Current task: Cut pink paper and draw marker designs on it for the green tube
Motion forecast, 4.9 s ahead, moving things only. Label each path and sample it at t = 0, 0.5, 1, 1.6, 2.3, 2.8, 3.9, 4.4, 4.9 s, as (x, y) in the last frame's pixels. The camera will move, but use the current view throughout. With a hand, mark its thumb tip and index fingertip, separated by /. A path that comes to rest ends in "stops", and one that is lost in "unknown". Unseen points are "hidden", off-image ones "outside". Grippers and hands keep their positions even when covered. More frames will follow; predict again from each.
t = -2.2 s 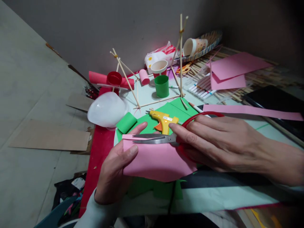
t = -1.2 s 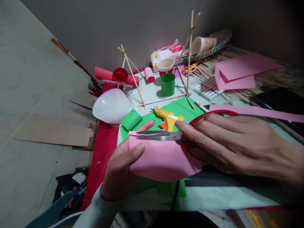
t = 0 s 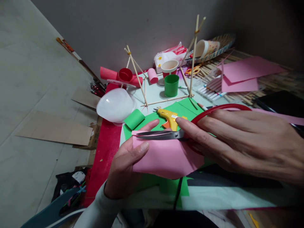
red-handled scissors: (179, 134) (185, 129) (179, 135) (179, 133) (178, 135) (179, 135) (181, 138) (179, 139) (178, 140)
thin pink paper sliver: hidden hidden hidden hidden hidden hidden (155, 136) (158, 141) (166, 160)
left hand: (151, 138)/(157, 120) (151, 138)/(152, 120) (152, 138)/(153, 120) (151, 135)/(161, 126) (153, 138)/(164, 129) (153, 140)/(162, 129) (157, 142)/(163, 128) (159, 143)/(165, 131) (160, 145)/(164, 134)
right hand: (207, 135)/(179, 123) (200, 135)/(184, 116) (196, 140)/(181, 126) (190, 139)/(178, 121) (188, 138)/(178, 123) (191, 138)/(177, 124) (192, 141)/(179, 127) (190, 143)/(180, 129) (185, 146)/(178, 130)

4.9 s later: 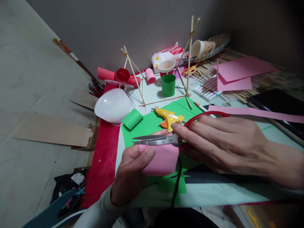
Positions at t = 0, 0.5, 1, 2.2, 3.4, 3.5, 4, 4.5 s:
pink paper rectangle with folded edge: (160, 158) (170, 146) (172, 136) (183, 120) (154, 105) (155, 106) (152, 100) (157, 102)
red-handled scissors: (174, 139) (205, 101) (236, 73) (245, 43) (179, 132) (179, 132) (181, 124) (176, 128)
thin pink paper sliver: (163, 158) (173, 182) stops
left hand: (156, 144)/(160, 133) (148, 135)/(152, 126) (134, 128)/(131, 112) (171, 124)/(164, 123) (165, 126)/(170, 129) (167, 128)/(172, 130) (163, 127)/(169, 131) (177, 129)/(165, 119)
right hand: (181, 144)/(174, 129) (203, 119)/(194, 101) (225, 99)/(206, 83) (211, 70)/(212, 51) (192, 141)/(183, 134) (191, 140)/(185, 134) (190, 137)/(179, 124) (185, 141)/(176, 129)

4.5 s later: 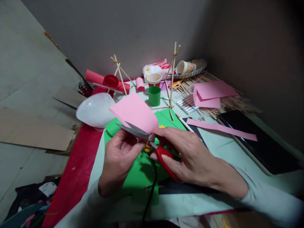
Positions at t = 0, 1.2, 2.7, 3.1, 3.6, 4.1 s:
pink paper rectangle with folded edge: (135, 113) (136, 190) (147, 149) (139, 147) (135, 155) (138, 158)
red-handled scissors: (152, 139) hidden (169, 122) (167, 124) (148, 136) (150, 138)
left hand: (150, 140)/(141, 129) (129, 161)/(133, 155) (128, 131)/(130, 130) (129, 134)/(130, 130) (124, 143)/(131, 144) (128, 152)/(131, 146)
right hand: (158, 152)/(151, 140) (154, 169)/(150, 139) (161, 143)/(166, 124) (171, 136)/(163, 112) (158, 147)/(148, 118) (160, 146)/(149, 118)

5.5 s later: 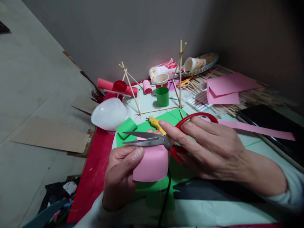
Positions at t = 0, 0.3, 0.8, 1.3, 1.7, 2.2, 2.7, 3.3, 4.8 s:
pink paper rectangle with folded edge: (152, 163) (151, 164) (151, 161) (173, 163) (175, 167) (176, 188) (180, 207) (224, 164) (187, 153)
red-handled scissors: (166, 141) (166, 140) (166, 139) (242, 96) (246, 112) (243, 115) stops
left hand: (145, 143)/(160, 147) (146, 139)/(163, 150) (150, 141)/(155, 139) (139, 134)/(134, 115) (146, 132)/(142, 126) (166, 151)/(160, 140) (181, 170)/(180, 157) (176, 197)/(178, 181) unknown
right hand: (174, 145)/(162, 124) (174, 145)/(164, 125) (173, 147)/(163, 128) (244, 105)/(239, 96) (258, 117)/(244, 107) (217, 203)/(210, 213) outside (238, 153)/(218, 147) (192, 140)/(183, 140)

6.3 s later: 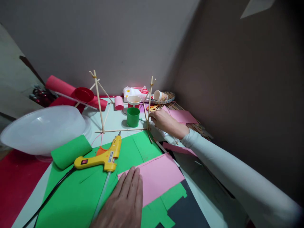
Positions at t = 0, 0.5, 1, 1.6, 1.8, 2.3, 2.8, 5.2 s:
white marker with magenta tip: hidden hidden (130, 115) (159, 117) (171, 120) (160, 161) (170, 160) outside
white marker cap: hidden hidden hidden (149, 115) (155, 115) (138, 176) (149, 184) (170, 176)
folded pink paper scrap: (166, 111) (165, 112) (166, 111) (167, 121) (170, 120) stops
left hand: (137, 195)/(143, 179) (142, 195)/(144, 175) (142, 196)/(145, 178) (141, 202)/(148, 181) (142, 201)/(148, 181) (146, 175)/(141, 178) (152, 185)/(145, 214) (148, 209)/(157, 193)
right hand: (154, 118)/(150, 122) (144, 117)/(140, 117) (140, 121)/(140, 118) (168, 117)/(174, 122) (184, 120)/(184, 127) (179, 139)/(178, 152) (159, 177)/(151, 180) (185, 217)/outside

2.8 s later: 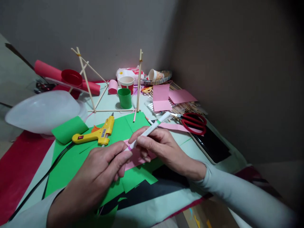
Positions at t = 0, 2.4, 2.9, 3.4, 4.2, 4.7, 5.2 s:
white marker with magenta tip: (150, 129) (155, 177) (136, 173) (180, 93) (174, 74) (142, 144) (141, 147)
white marker cap: (129, 148) (140, 136) hidden hidden hidden hidden hidden
folded pink paper scrap: (161, 98) (161, 98) (161, 98) (161, 98) (173, 87) (166, 86) (166, 86)
left hand: (132, 149)/(127, 171) (124, 164)/(134, 153) (116, 169)/(126, 168) unknown
right hand: (133, 139)/(131, 146) (144, 162)/(154, 184) (133, 194)/(163, 190) (172, 104)/(178, 111) (167, 76)/(171, 71) (140, 136)/(134, 135) (132, 148)/(127, 151)

